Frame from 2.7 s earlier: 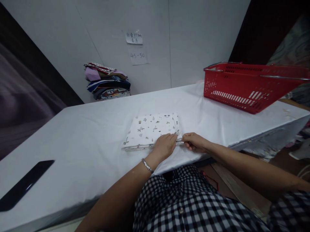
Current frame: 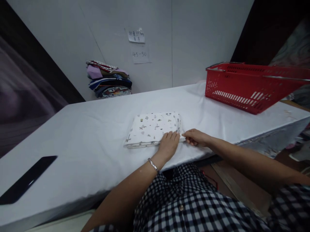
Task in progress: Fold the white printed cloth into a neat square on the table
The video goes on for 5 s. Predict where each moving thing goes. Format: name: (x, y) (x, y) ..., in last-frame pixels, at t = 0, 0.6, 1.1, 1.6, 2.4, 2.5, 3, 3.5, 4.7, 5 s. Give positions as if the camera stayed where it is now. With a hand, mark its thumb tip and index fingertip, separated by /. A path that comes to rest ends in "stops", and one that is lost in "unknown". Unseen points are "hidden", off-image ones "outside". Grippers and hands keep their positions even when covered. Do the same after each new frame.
white printed cloth: (155, 130) (155, 129) (159, 128) (157, 128) (159, 129) (159, 130) (158, 130) (149, 123) (147, 122) (146, 122)
left hand: (176, 140)/(179, 134) (178, 142)/(181, 135) (138, 136)/(134, 130) (146, 131)/(141, 124) (145, 122)/(140, 118) (145, 123)/(141, 118) (139, 117)/(134, 122) (129, 117)/(123, 121) (168, 124)/(166, 127) (170, 125)/(168, 127)
right hand: (181, 134)/(187, 138) (181, 136)/(185, 140) (181, 137)/(185, 140) (164, 131)/(165, 121) (165, 120)/(168, 113) (165, 120)/(168, 114) (171, 116)/(173, 110) (170, 117)/(171, 109) (170, 120)/(173, 124) (169, 122)/(173, 125)

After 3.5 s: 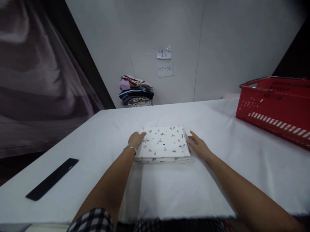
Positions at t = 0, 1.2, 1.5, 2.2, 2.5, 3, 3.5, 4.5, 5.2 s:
left hand: (145, 133)/(139, 135) (185, 152)/(182, 155) (187, 155)/(184, 156) (187, 156)/(183, 157) (190, 163)/(186, 155) (185, 155)/(184, 153) (183, 154)/(183, 154) (183, 156)/(181, 153) (183, 156)/(180, 152)
right hand: (188, 141)/(190, 131) (188, 148)/(191, 152) (186, 149)/(191, 154) (189, 156)/(193, 160) (190, 155)/(193, 158) (189, 154)/(192, 158) (187, 156)/(188, 159) (189, 158)/(193, 162) (190, 151)/(192, 155)

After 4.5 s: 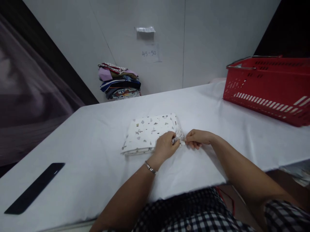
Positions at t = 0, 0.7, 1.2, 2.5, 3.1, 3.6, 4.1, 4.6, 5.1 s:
left hand: (177, 141)/(176, 139) (178, 141)/(175, 138) (178, 142)/(175, 138) (177, 141)/(176, 135) (176, 140)/(176, 136) (179, 144)/(178, 131) (176, 143)/(180, 139) (175, 143)/(179, 138) (176, 145)/(180, 142)
right hand: (183, 142)/(188, 145) (184, 136)/(186, 139) (180, 142)/(187, 145) (181, 144)/(184, 145) (181, 139)/(183, 138) (183, 137)/(183, 134) (185, 126)/(186, 126) (176, 119)/(171, 114) (177, 115)/(172, 114)

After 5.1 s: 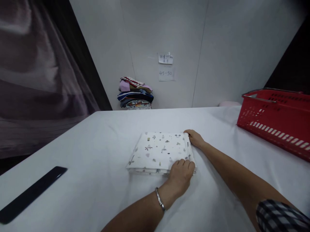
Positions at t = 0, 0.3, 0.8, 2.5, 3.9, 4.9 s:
white printed cloth: (163, 153) (163, 152) (162, 152) (159, 161) (163, 158) (165, 156)
left hand: (187, 172)/(192, 169) (186, 171)/(192, 168) (186, 171)/(191, 168) (187, 200)/(189, 196) (142, 178)/(147, 174) (138, 175)/(146, 166)
right hand: (189, 135)/(183, 133) (188, 135)/(183, 134) (172, 143)/(170, 134) (164, 160)/(161, 158) (174, 181)/(170, 175) (191, 179)/(179, 172)

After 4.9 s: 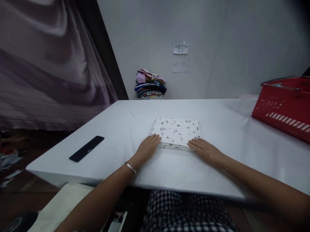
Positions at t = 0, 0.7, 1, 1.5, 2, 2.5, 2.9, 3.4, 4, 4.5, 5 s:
white printed cloth: (176, 133) (180, 136) (181, 137) (180, 138) (181, 138) (181, 138) (179, 135) (170, 127) stops
left hand: (155, 144)/(161, 139) (169, 150)/(169, 143) (172, 141)/(170, 133) (174, 139)/(169, 132) (171, 133)/(164, 127) (163, 128)/(155, 123) (163, 121)/(156, 118) (179, 121)/(177, 120) (193, 145)/(191, 137) (194, 147)/(192, 140) (191, 145)/(193, 138)
right hand: (198, 151)/(188, 145) (207, 152)/(197, 145) (187, 136)/(185, 127) (185, 133)/(186, 127) (187, 128)/(190, 121) (199, 129)/(203, 123) (200, 130)/(204, 124) (198, 131)/(200, 126) (195, 133)/(195, 129) (197, 131)/(196, 127) (193, 122)/(191, 116)

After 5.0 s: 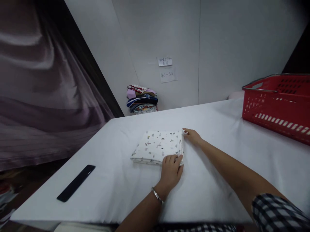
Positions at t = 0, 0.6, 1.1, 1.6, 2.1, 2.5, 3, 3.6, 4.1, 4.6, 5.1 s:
white printed cloth: (160, 147) (159, 146) (159, 147) (159, 148) (158, 149) (160, 149) (159, 148) (160, 149) (163, 150) stops
left hand: (181, 166)/(183, 157) (181, 167)/(184, 160) (183, 167)/(183, 160) (187, 173)/(183, 159) (152, 166)/(155, 159) (143, 160)/(147, 158) (143, 165)/(146, 160) (141, 164)/(144, 159) (152, 172)/(153, 169) (161, 175)/(159, 160) (157, 168)/(153, 156)
right hand: (185, 135)/(182, 129) (183, 132)/(180, 131) (183, 131)/(180, 127) (176, 141)/(175, 134) (170, 163)/(166, 156) (168, 163)/(166, 163) (169, 169)/(166, 165) (174, 167)/(165, 164) (190, 161)/(181, 158) (173, 176)/(165, 165) (171, 173)/(164, 160)

